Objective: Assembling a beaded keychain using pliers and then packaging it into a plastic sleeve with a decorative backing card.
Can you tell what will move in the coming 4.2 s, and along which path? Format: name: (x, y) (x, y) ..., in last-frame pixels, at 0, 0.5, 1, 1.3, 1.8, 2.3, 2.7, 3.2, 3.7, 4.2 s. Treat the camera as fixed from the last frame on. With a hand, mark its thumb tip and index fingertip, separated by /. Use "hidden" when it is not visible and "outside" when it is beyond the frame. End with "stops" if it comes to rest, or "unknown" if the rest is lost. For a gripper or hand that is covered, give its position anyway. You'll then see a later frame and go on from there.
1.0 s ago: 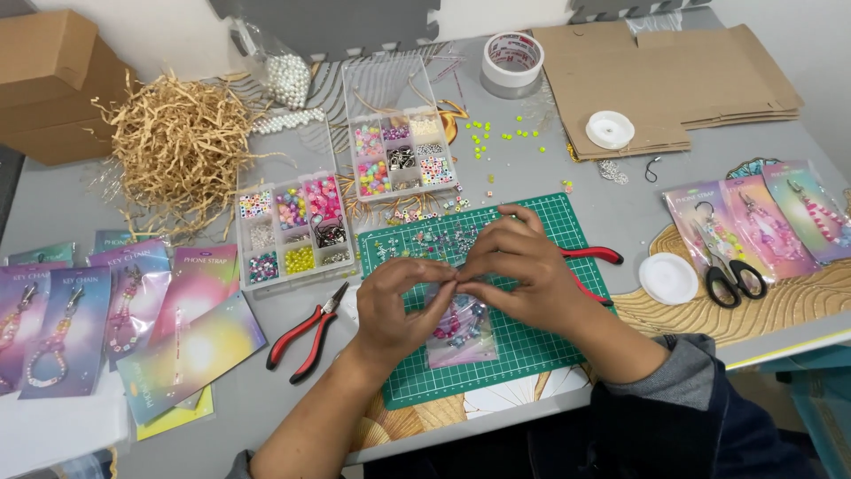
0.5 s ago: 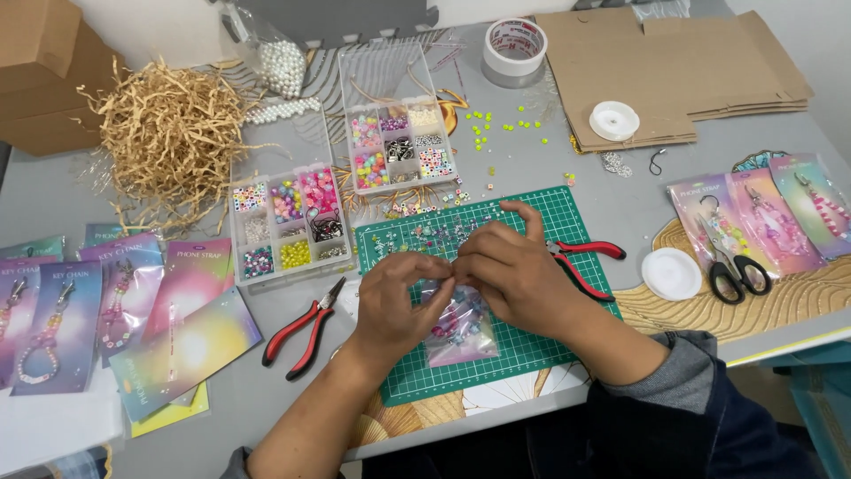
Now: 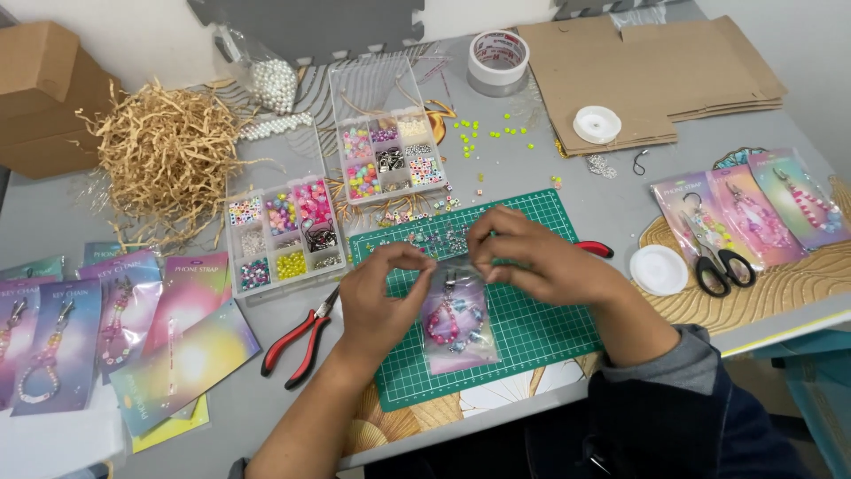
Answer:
beaded keychain on backing card in plastic sleeve: (456, 317) (450, 307) (449, 307) (445, 304) (445, 299) stops
left hand: (427, 265)/(421, 255) (413, 254)/(394, 223) (404, 248)/(385, 218) (396, 244)/(379, 217) (415, 257)/(395, 211) (415, 250)/(413, 232) (414, 253)/(411, 236) (411, 253)/(407, 246) (414, 250)/(411, 247) (405, 246)/(411, 247)
right hand: (481, 270)/(486, 276) (586, 125)/(586, 125) (489, 217)/(495, 194) (458, 255)/(459, 227) (456, 244)/(450, 225) (457, 242)/(449, 218) (456, 242)/(451, 223) (458, 241)/(456, 229) stops

